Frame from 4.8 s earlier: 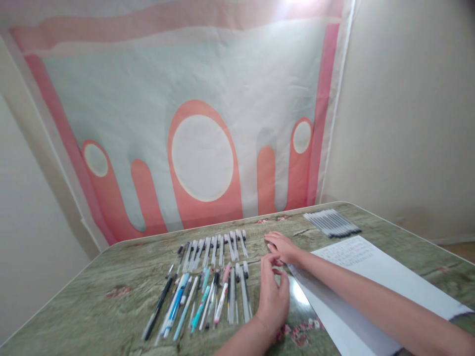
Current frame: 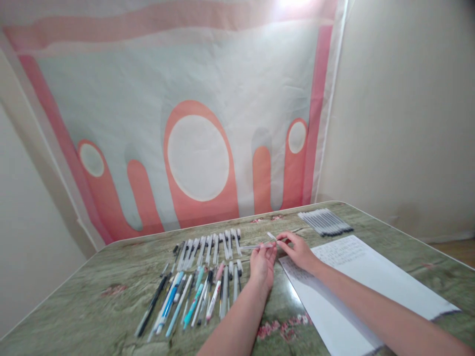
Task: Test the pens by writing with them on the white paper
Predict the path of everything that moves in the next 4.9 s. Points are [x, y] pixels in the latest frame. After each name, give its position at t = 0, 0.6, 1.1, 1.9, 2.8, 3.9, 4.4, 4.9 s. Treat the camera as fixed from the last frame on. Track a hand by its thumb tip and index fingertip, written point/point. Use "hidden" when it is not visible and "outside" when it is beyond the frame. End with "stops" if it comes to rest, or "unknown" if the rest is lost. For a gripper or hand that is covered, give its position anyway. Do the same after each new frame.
right hand: [280, 243]/[277, 240] [278, 248]/[275, 245] [278, 247]/[277, 245] [279, 247]/[279, 251] [280, 244]/[281, 252] [280, 246]/[279, 251] [281, 243]/[283, 251] [280, 245]/[282, 254]

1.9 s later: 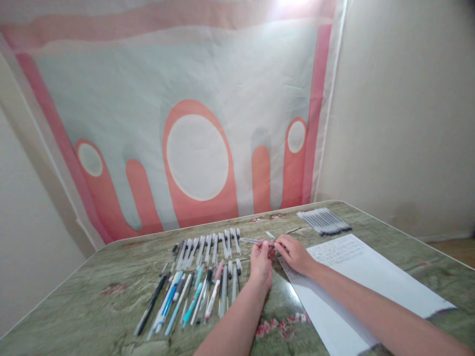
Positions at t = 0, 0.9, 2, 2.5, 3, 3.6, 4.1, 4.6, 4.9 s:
clear gel pen with black end: [258, 241] [258, 242] [259, 241] [260, 241] [260, 241] [284, 241] [304, 229] [331, 232] [350, 252]
left hand: [268, 242]/[266, 242] [268, 242]/[265, 242] [268, 242]/[266, 242] [271, 242]/[268, 241] [270, 242]/[268, 241] [291, 251]/[291, 248] [307, 273]/[301, 259] [317, 294]/[301, 260] [317, 294]/[301, 260]
right hand: [278, 246]/[278, 251] [279, 244]/[280, 252] [278, 245]/[278, 250] [280, 242]/[281, 250] [278, 244]/[281, 253] [287, 237]/[278, 227] [295, 223]/[289, 214] [310, 233]/[310, 235] [330, 257]/[331, 260]

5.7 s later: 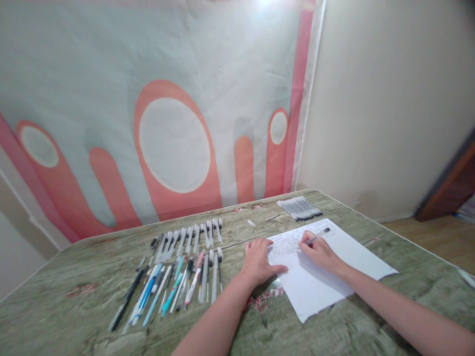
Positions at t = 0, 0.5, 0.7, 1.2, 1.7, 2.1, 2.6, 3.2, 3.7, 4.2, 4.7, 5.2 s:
clear gel pen with black end: [314, 238] [313, 239] [314, 239] [314, 239] [314, 239] [314, 239] [314, 240] [318, 237] [276, 231] [257, 232] [267, 248] [266, 249]
clear pen cap: [251, 222] [251, 222] [251, 222] [251, 222] [251, 222] [251, 222] [251, 222] [251, 222] [251, 222] [249, 227] [248, 235] [245, 234]
left hand: [288, 272]/[276, 245] [288, 272]/[275, 245] [287, 272]/[275, 245] [288, 271]/[275, 245] [288, 271]/[276, 245] [288, 271]/[276, 245] [288, 272]/[275, 245] [288, 272]/[275, 245] [251, 241]/[252, 234] [245, 239]/[245, 234] [245, 232]/[248, 233] [242, 231]/[246, 233]
right hand: [302, 244]/[305, 247] [303, 245]/[305, 248] [303, 244]/[305, 248] [303, 244]/[306, 248] [304, 245]/[306, 248] [303, 245]/[306, 248] [304, 245]/[307, 249] [304, 242]/[307, 247] [267, 228]/[265, 224] [251, 228]/[249, 224] [257, 237]/[253, 228] [256, 244]/[256, 244]

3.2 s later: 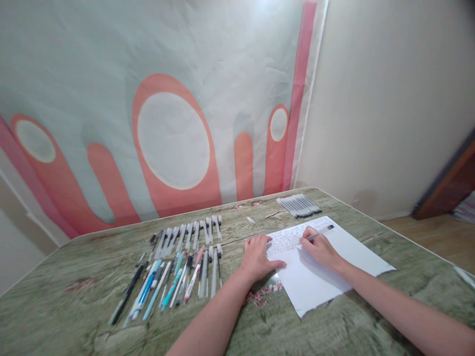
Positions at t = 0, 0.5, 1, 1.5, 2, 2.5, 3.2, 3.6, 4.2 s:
clear gel pen with black end: [317, 234] [275, 228] [256, 229] [266, 245] [265, 246] [263, 245] [263, 248] [260, 246] [257, 230]
clear pen cap: [250, 220] [250, 220] [248, 224] [247, 232] [243, 231] [246, 231] [247, 231] [244, 231] [242, 221]
left hand: [286, 268]/[274, 242] [251, 238]/[252, 231] [244, 235]/[245, 230] [244, 229]/[248, 230] [241, 228]/[245, 229] [244, 228]/[247, 228] [245, 227]/[250, 230] [246, 227]/[244, 226] [237, 228]/[231, 228]
right hand: [303, 239]/[306, 244] [266, 225]/[265, 221] [250, 225]/[249, 221] [256, 234]/[252, 225] [255, 241]/[255, 240] [254, 240]/[253, 239] [255, 243]/[254, 244] [252, 241]/[249, 240] [263, 236]/[264, 236]

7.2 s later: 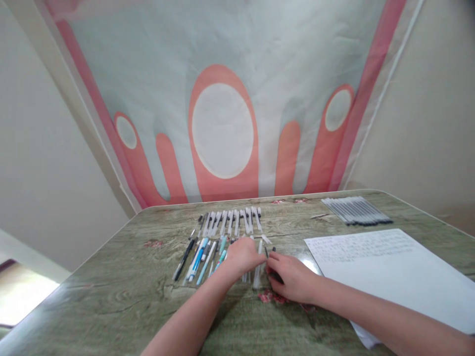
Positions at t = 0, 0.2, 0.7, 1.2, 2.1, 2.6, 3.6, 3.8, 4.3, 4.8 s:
clear gel pen with black end: [258, 267] [255, 239] [237, 224] [229, 225] [254, 233] [238, 225] [234, 226] [242, 230] [258, 236] [259, 237]
thin black ink refill: [266, 253] [270, 259] [271, 261] [271, 247] [269, 233] hidden hidden hidden hidden hidden
left hand: [260, 255]/[255, 258] [259, 241]/[258, 248] [238, 221]/[238, 221] [232, 221]/[233, 219] [255, 226]/[257, 228] [240, 222]/[244, 222] [241, 222]/[243, 223] [247, 224]/[247, 226] [263, 232]/[259, 232] [264, 234]/[260, 234]
right hand: [275, 279]/[271, 276] [278, 276]/[274, 271] [290, 271]/[282, 266] [282, 256]/[275, 257] [279, 239]/[276, 233] [272, 250]/[264, 245] [289, 242]/[287, 240] [300, 244]/[298, 245] [287, 241]/[285, 240] [287, 241]/[282, 240]

